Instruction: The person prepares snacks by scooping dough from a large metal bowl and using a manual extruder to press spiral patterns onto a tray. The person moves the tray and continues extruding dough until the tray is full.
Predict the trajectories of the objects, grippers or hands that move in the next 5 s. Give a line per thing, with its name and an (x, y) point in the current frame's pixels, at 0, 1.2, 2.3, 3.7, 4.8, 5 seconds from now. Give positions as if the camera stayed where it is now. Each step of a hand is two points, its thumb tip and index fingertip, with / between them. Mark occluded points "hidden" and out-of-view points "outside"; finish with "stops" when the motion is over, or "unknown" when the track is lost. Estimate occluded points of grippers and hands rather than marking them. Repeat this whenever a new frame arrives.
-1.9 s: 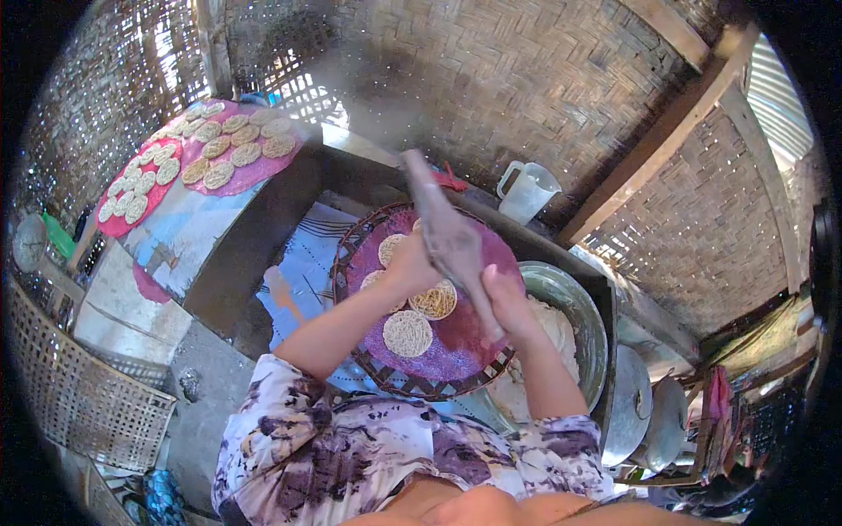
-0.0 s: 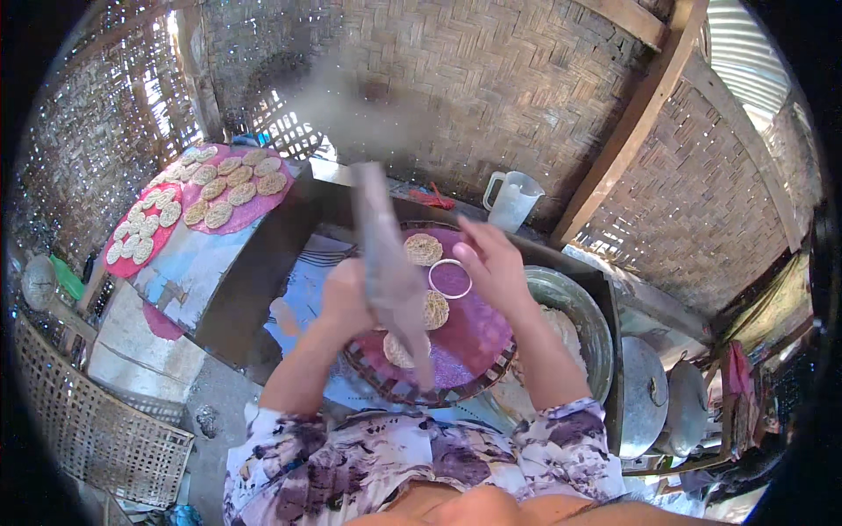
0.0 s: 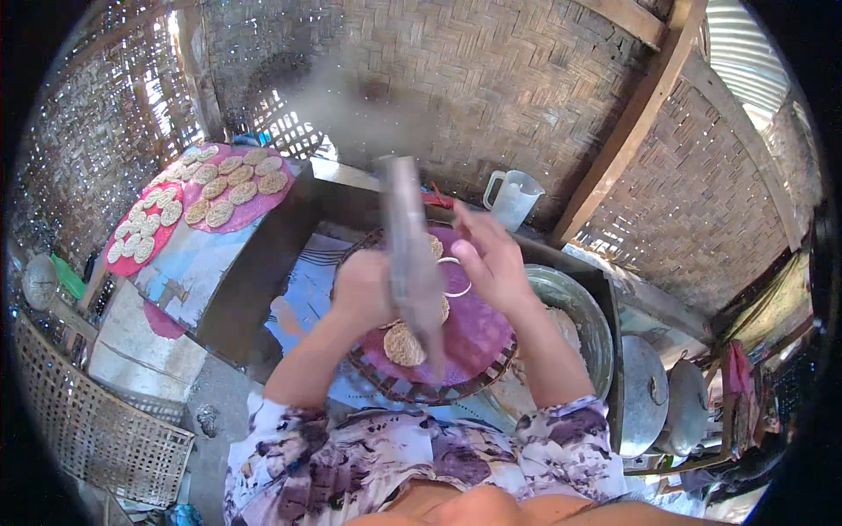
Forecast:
metal extruder barrel with two handles: (401, 279) (484, 307) (460, 333) (517, 323) (534, 322) (517, 314)
wooden plunger with white piston: (418, 276) (581, 342) (499, 384) (495, 365) (504, 368) (490, 364)
wooden-handled dough spatula: hidden (551, 391) (574, 396) (649, 332) (623, 329) (622, 327)
left hand: (407, 286)/(399, 268) (528, 330)/(525, 310) (489, 360)/(489, 332) (531, 330)/(524, 314) (535, 328)/(526, 312) (531, 323)/(532, 303)
right hand: (455, 244)/(466, 212) (553, 381)/(560, 372) (579, 400)/(579, 399) (656, 350)/(665, 339) (621, 338)/(627, 335) (631, 335)/(638, 330)

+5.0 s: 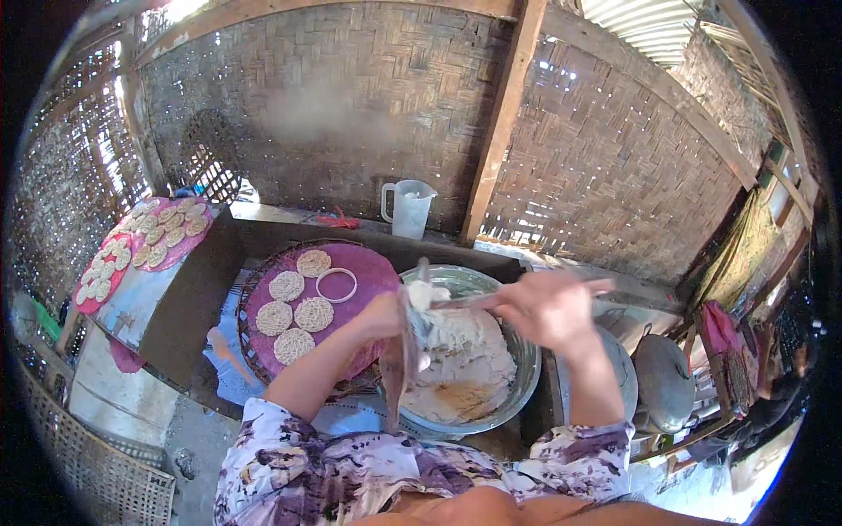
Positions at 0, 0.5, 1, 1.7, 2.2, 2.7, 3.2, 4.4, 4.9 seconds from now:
metal extruder barrel with two handles: (413, 313) (405, 301) (425, 320) (427, 318) (435, 291) (454, 290) (447, 298) (353, 301) (349, 308)
wooden plunger with white piston: (393, 366) (402, 362) (397, 367) (401, 368) (427, 356) (445, 345) (443, 353) (434, 347) (373, 307)
wooden-handled dough spatula: (497, 300) (512, 300) (498, 294) (502, 296) (520, 264) (502, 301) (498, 293) (496, 393) (496, 393)
left hand: (427, 320)/(429, 300) (425, 312)/(433, 293) (431, 325)/(429, 310) (438, 328)/(437, 307) (440, 300)/(440, 282) (461, 298)/(459, 282) (449, 291)/(453, 282) (381, 324)/(393, 280) (355, 332)/(358, 302)
right hand: (512, 308)/(519, 300) (525, 308)/(533, 293) (487, 310)/(498, 303) (503, 308)/(516, 305) (539, 300)/(547, 292) (514, 318)/(524, 314) (504, 313)/(516, 307) (482, 346)/(415, 344) (364, 350)/(373, 280)

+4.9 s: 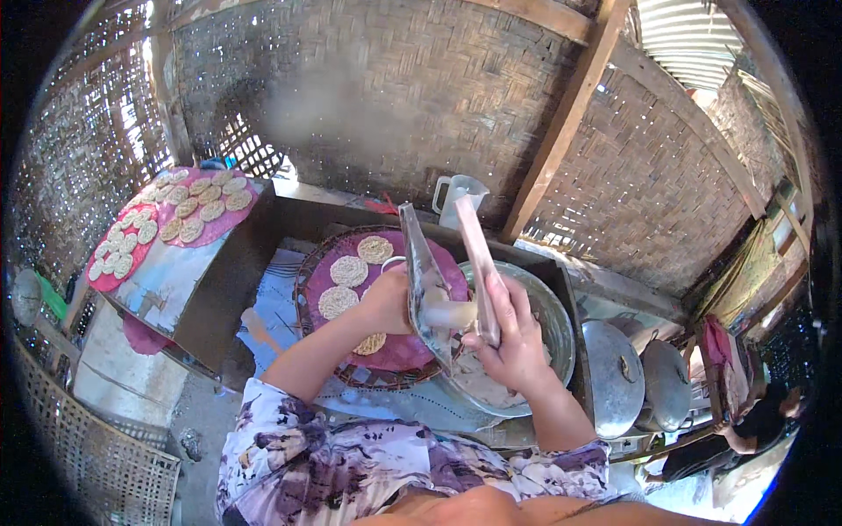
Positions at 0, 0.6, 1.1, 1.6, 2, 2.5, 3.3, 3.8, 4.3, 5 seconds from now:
metal extruder barrel with two handles: (428, 300) (407, 255) (427, 255) (411, 261) (399, 249) (412, 251) (412, 256) (347, 248) (281, 308) (288, 327)
wooden plunger with white piston: (482, 302) (453, 246) (467, 227) (435, 240) (418, 232) (429, 237) (428, 245) (364, 236) (248, 308) (254, 313)
white plastic ring mold: (397, 270) (397, 270) (397, 270) (397, 270) (397, 270) (397, 270) (397, 270) (397, 270) (400, 276) (408, 337)
left hand: (432, 322)/(437, 294) (415, 277)/(420, 242) (394, 181)/(417, 149) (345, 195)/(374, 196) (332, 182)/(359, 187) (349, 192)/(372, 200) (349, 191)/(377, 197) (365, 253)/(365, 242) (261, 303)/(278, 298) (270, 307)/(291, 301)
right hand: (463, 341)/(489, 278) (472, 292)/(446, 277) (503, 248)/(456, 287) (458, 252)/(446, 282) (436, 251)/(428, 270) (448, 255)/(442, 265) (450, 269)/(449, 270) (421, 257)/(420, 258) (418, 270)/(426, 271) (430, 331)/(439, 332)

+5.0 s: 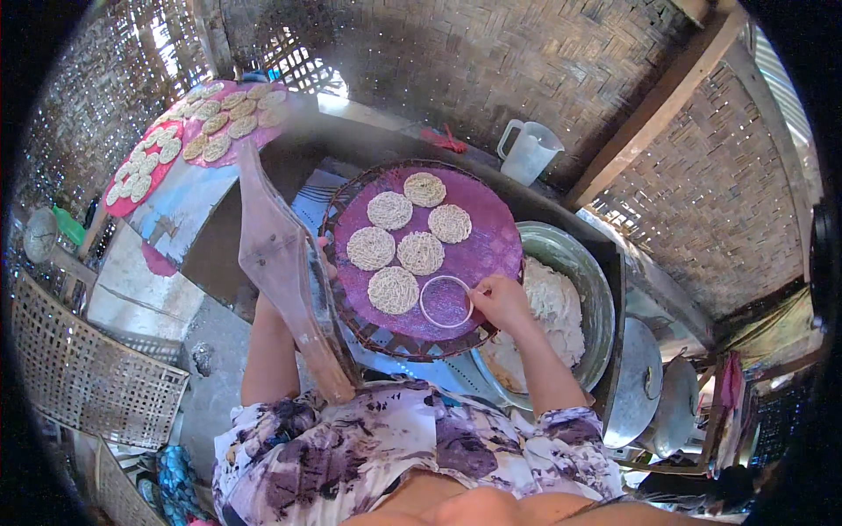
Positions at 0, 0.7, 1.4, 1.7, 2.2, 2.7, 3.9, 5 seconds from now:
metal extruder barrel with two handles: (311, 270) (309, 274) (324, 283) (398, 271) (414, 284) (390, 284) (438, 246) (522, 283)
wooden plunger with white piston: (272, 250) (270, 255) (284, 255) (437, 259) (442, 266) (407, 268) (464, 234) (605, 337)
white plastic ring mold: (446, 301) (398, 300) stops
left hand: (292, 245)/(319, 239) (297, 249)/(320, 246) (307, 257)/(325, 251) (404, 286)/(398, 252) (324, 171)/(370, 164) (297, 189)/(331, 182) (445, 248)/(448, 213) (552, 301)/(560, 289)
right hand: (471, 295)/(480, 297) (505, 276)/(515, 272) (461, 365)/(450, 366) (466, 332)/(442, 346) (479, 284)/(461, 321) (448, 284)/(447, 316) (482, 277)/(472, 286) (637, 370)/(647, 367)

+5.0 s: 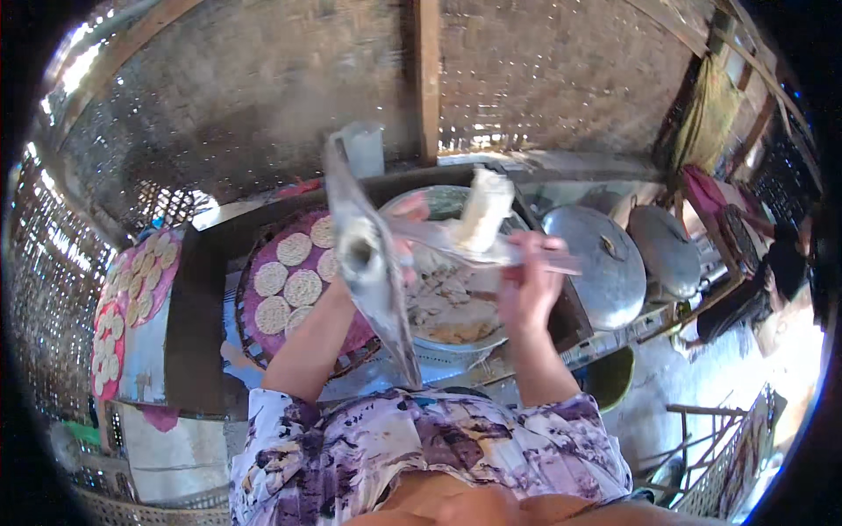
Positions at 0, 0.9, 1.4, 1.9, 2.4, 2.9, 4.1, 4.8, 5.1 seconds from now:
metal extruder barrel with two handles: (362, 252) (303, 285) (352, 264) (421, 277) (420, 263) (434, 263) (430, 263) (429, 262) (414, 253)
wooden plunger with white piston: (474, 242) (373, 310) (384, 312) (398, 325) (405, 318) (416, 316) (407, 316) stops
wooden-handled dough spatula: hidden (502, 280) (499, 291) (502, 246) (464, 256) (495, 244) (476, 240) (485, 242) (501, 243)
left hand: (396, 248)/(403, 234) (335, 281)/(332, 273) (370, 274)/(367, 254) (430, 281)/(429, 254) (428, 266)/(424, 246) (439, 270)/(432, 246) (433, 272)/(428, 251) (441, 269)/(436, 249) (426, 257)/(425, 243)
right hand: (536, 247)/(550, 238) (511, 291)/(511, 285) (524, 295)/(525, 290) (535, 257)/(521, 237) (485, 264)/(487, 257) (518, 249)/(526, 238) (487, 250)/(489, 238) (502, 251)/(499, 239) (529, 247)/(530, 237)

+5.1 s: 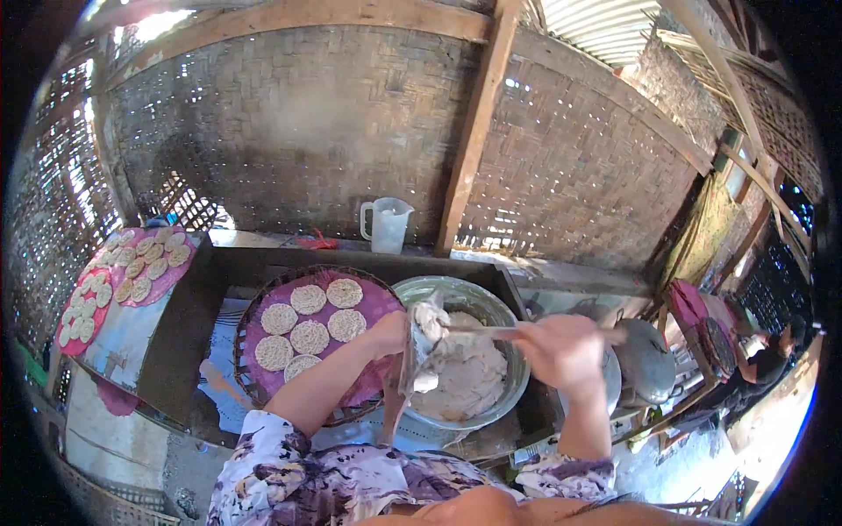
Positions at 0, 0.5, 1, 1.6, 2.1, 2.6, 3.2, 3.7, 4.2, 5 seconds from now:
metal extruder barrel with two handles: (420, 331) (419, 310) (424, 317) (414, 305) (376, 278) (363, 279) (443, 346) (269, 277) (296, 347) (299, 322)
wooden plunger with white piston: (397, 384) (419, 360) (419, 364) (418, 369) (404, 353) (419, 322) (425, 303) (351, 346) (369, 318) (341, 302)
wooden-handled dough spatula: (510, 333) (474, 353) (479, 360) (499, 360) (444, 358) (464, 383) (463, 379) (443, 386) (413, 394) (413, 394)
left hand: (431, 338)/(431, 325) (431, 311)/(436, 298) (428, 310)/(433, 303) (430, 307)/(437, 295) (376, 299)/(384, 302) (397, 284)/(394, 265) (420, 340)/(415, 336) (288, 309)/(296, 295) (312, 372)/(319, 330) (319, 355)/(319, 317)
right hand: (527, 341)/(530, 333) (483, 362)/(492, 355) (481, 367)/(491, 361) (506, 371)/(510, 366) (455, 373)/(458, 367) (472, 393)/(473, 394) (469, 387)/(473, 388) (440, 363)/(383, 362) (360, 344)/(367, 286) (367, 353)/(346, 318)

